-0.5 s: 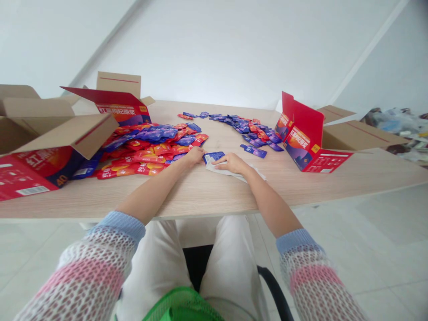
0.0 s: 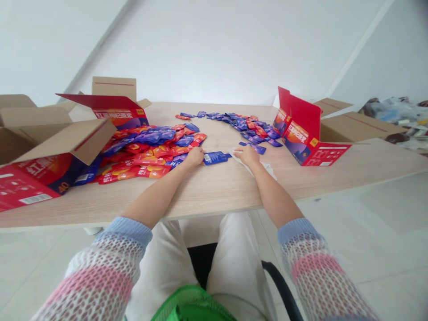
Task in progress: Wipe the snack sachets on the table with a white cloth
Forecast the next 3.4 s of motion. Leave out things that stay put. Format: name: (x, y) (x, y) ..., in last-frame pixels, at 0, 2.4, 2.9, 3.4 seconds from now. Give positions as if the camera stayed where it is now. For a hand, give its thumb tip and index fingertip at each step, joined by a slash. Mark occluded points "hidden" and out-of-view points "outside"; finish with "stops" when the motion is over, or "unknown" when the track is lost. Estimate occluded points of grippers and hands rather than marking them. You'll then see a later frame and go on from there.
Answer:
white cloth: (249, 167) (227, 171) (243, 170) (243, 167)
right hand: (234, 153)/(236, 151) (210, 166)/(206, 161) (226, 160)/(226, 156) (229, 149)/(230, 147)

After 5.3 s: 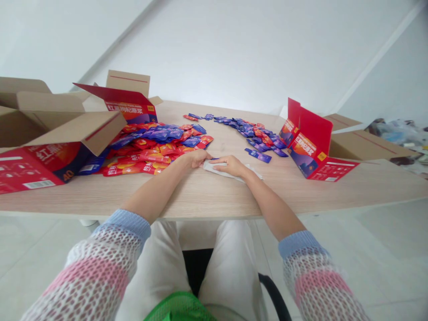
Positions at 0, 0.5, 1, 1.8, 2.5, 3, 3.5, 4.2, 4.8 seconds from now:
white cloth: (229, 175) (240, 176) (248, 170) (262, 176) (231, 168) (235, 172) (263, 177) (227, 174) (238, 177)
right hand: (215, 169)/(210, 163) (227, 170)/(223, 165) (239, 156)/(240, 152) (230, 160)/(232, 159) (222, 158)/(220, 155) (220, 163)/(219, 160) (232, 161)/(233, 160) (212, 170)/(207, 164) (224, 171)/(219, 165)

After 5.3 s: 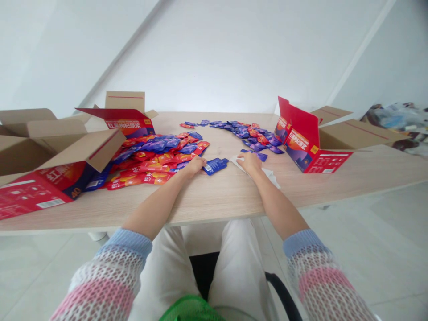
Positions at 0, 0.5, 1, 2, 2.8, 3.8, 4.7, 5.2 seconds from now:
white cloth: (249, 173) (246, 172) (260, 175) (266, 178) (267, 171) (238, 173) (233, 164) (222, 177)
purple snack sachet: (257, 155) (257, 155) (257, 155) (257, 155) (257, 152) (220, 170) (211, 173) (209, 167)
right hand: (237, 160)/(239, 157) (214, 166)/(212, 164) (232, 160)/(233, 160) (239, 160)/(239, 160) (246, 150)/(246, 147) (224, 164)/(224, 162) (228, 155)/(231, 149) (210, 177)/(216, 156)

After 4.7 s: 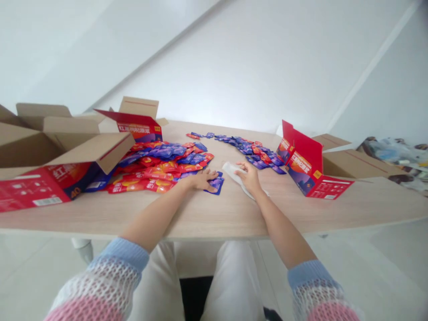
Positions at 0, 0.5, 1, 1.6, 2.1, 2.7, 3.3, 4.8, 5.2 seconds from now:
white cloth: (237, 177) (226, 189) (252, 190) (236, 186) (238, 188) (230, 188) (237, 187) (244, 185) (239, 187)
left hand: (216, 190)/(219, 173) (205, 196)/(218, 175) unknown
right hand: (234, 168)/(237, 162) (213, 188)/(221, 167) (221, 178)/(221, 174) (226, 178)/(223, 174) (224, 180)/(223, 175) (221, 183)/(218, 178) (226, 178)/(225, 173) (234, 173)/(233, 169) (223, 178)/(223, 174)

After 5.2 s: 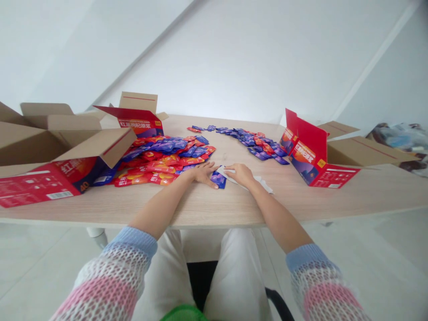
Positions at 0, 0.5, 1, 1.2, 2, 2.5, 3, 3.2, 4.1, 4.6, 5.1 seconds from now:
white cloth: (241, 180) (239, 184) (241, 192) (246, 188) (231, 180) (258, 180) (244, 174) (234, 184) (255, 179) (235, 185) (253, 181)
right hand: (225, 172)/(225, 168) (215, 181)/(211, 178) (229, 190)/(221, 186) (232, 184)/(227, 181) (221, 173)/(219, 169) (229, 173)/(225, 169) (236, 164)/(233, 160) (221, 179)/(217, 174) (240, 166)/(240, 165) (220, 181)/(217, 178) (234, 170)/(235, 168)

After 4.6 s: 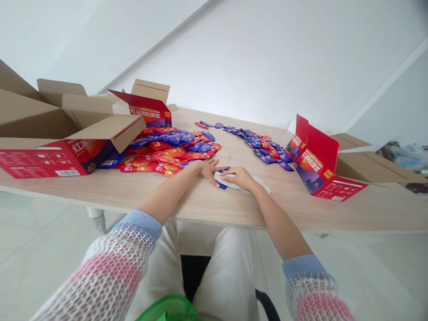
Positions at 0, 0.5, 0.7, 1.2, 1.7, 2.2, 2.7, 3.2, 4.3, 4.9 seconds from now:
white cloth: (237, 185) (255, 182) (258, 181) (241, 183) (240, 189) (240, 191) (247, 180) (241, 185) (252, 185) (240, 192)
right hand: (223, 178)/(220, 175) (237, 169)/(239, 168) (242, 168)/(244, 167) (225, 175)/(223, 172) (223, 184)/(219, 179) (228, 189)/(222, 185) (237, 170)/(234, 168) (227, 176)/(225, 171) (232, 170)/(233, 170) (226, 188)/(223, 186)

